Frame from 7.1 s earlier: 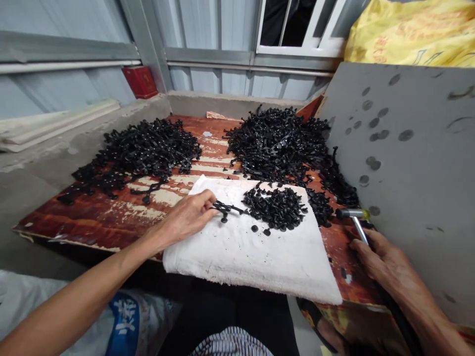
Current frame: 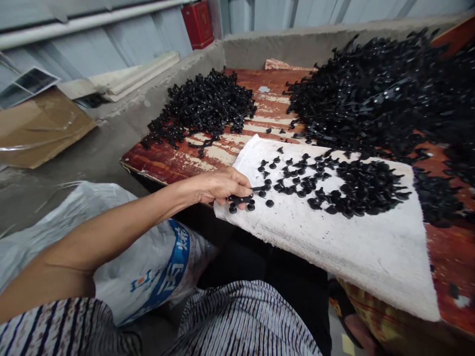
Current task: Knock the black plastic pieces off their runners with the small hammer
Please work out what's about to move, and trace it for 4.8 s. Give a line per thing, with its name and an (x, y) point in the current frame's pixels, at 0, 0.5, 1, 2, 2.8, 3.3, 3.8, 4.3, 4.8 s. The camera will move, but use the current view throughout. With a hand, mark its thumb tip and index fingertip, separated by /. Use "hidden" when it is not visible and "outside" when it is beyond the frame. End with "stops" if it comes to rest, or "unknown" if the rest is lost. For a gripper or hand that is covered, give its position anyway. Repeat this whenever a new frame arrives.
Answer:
small hammer with yellow and black tips: hidden (386, 239) (304, 189) (299, 184) (284, 196) (298, 182) (282, 182) (273, 188) (311, 187)
branched black plastic runner: (243, 198) (241, 197) (239, 194) (239, 193) (238, 193) (236, 188) (235, 186) (234, 187) (266, 196)
left hand: (253, 197)/(245, 201) (249, 196)/(242, 199) (247, 194)/(241, 197) (247, 196)/(242, 197) (245, 195)/(240, 198) (245, 192)/(238, 192) (244, 191)/(238, 188) (243, 193)/(236, 191) (268, 178)/(258, 185)

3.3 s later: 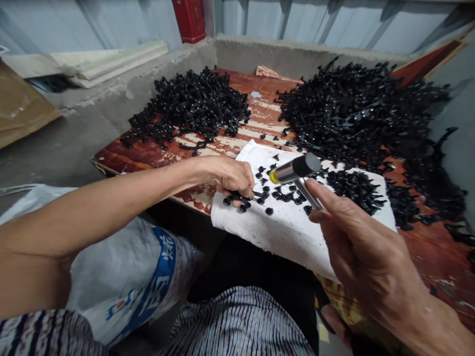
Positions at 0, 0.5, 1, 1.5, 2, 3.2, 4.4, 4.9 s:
small hammer with yellow and black tips: (308, 195) (291, 194) (279, 198) (322, 201) (307, 220) (328, 236) (302, 215) (335, 216)
branched black plastic runner: (239, 198) (238, 195) (237, 196) (275, 208) (256, 224) stops
left hand: (248, 201)/(243, 202) (246, 200)/(242, 198) (245, 202)/(239, 201) (278, 190)/(264, 196) (267, 212)/(256, 225) (271, 224)/(259, 225) (266, 222)/(250, 225) (262, 222)/(248, 227)
right hand: (320, 223)/(303, 184) (317, 233)/(297, 191) (308, 229)/(285, 196) (298, 215)/(304, 221) (292, 230)/(286, 235) (317, 246)/(308, 247) (318, 246)/(298, 206) (331, 246)/(331, 199)

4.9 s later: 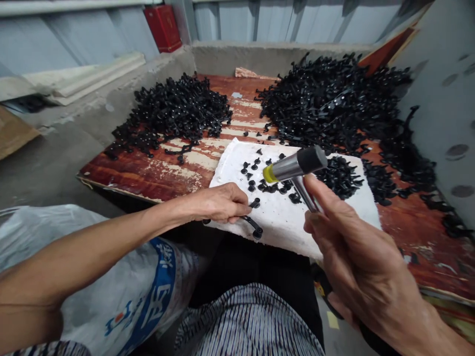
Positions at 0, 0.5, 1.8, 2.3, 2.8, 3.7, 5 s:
small hammer with yellow and black tips: (307, 197) (300, 203) hidden hidden (338, 189) (291, 188) (299, 194)
branched black plastic runner: hidden hidden hidden hidden (285, 134) (232, 206) (236, 193)
left hand: (249, 214)/(235, 220) (252, 215)/(238, 223) (291, 128)/(288, 122) (304, 133)/(302, 125) (296, 145)/(293, 132) (244, 192)/(237, 202) (248, 180)/(241, 188)
right hand: (309, 226)/(298, 181) (302, 227)/(285, 192) unknown

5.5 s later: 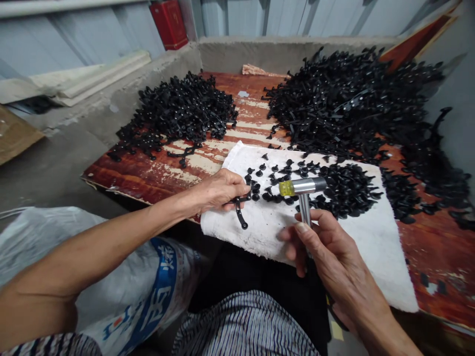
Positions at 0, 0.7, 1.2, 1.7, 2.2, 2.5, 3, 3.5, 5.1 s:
small hammer with yellow and black tips: (305, 211) (289, 184) (275, 189) (267, 200) (268, 208) (269, 215) (279, 212) (279, 214) (271, 200)
branched black plastic runner: (237, 203) (237, 200) (235, 202) (246, 231) (223, 216) (214, 205) (223, 206) stops
left hand: (251, 190)/(244, 200) (249, 192)/(241, 199) (246, 193)/(239, 200) (253, 225)/(244, 223) (231, 206)/(220, 208) (216, 198)/(208, 200) (225, 201)/(217, 202) (227, 201)/(218, 202) (230, 200)/(219, 197)
right hand: (300, 221)/(295, 225) (302, 206)/(282, 169) (292, 212)/(271, 183) (256, 215)/(264, 217) (266, 224)/(260, 216) (279, 230)/(264, 207) (282, 225)/(275, 206) (282, 230)/(274, 210) (287, 233)/(263, 194)

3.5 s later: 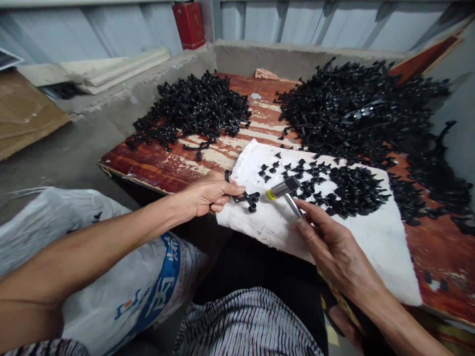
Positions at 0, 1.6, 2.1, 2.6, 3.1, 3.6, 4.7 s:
small hammer with yellow and black tips: (294, 207) (292, 189) (280, 199) (270, 206) (287, 179) (315, 191) (313, 202)
branched black plastic runner: (242, 196) (242, 196) (241, 196) (239, 191) (243, 192) (255, 183) (249, 178)
left hand: (244, 192)/(237, 192) (247, 191)/(237, 187) (247, 191)/(236, 188) (246, 185)/(239, 185) (250, 186)/(251, 189) (264, 174)/(256, 181) (259, 172)/(247, 176)
right hand: (298, 220)/(288, 203) (306, 220)/(286, 183) unknown

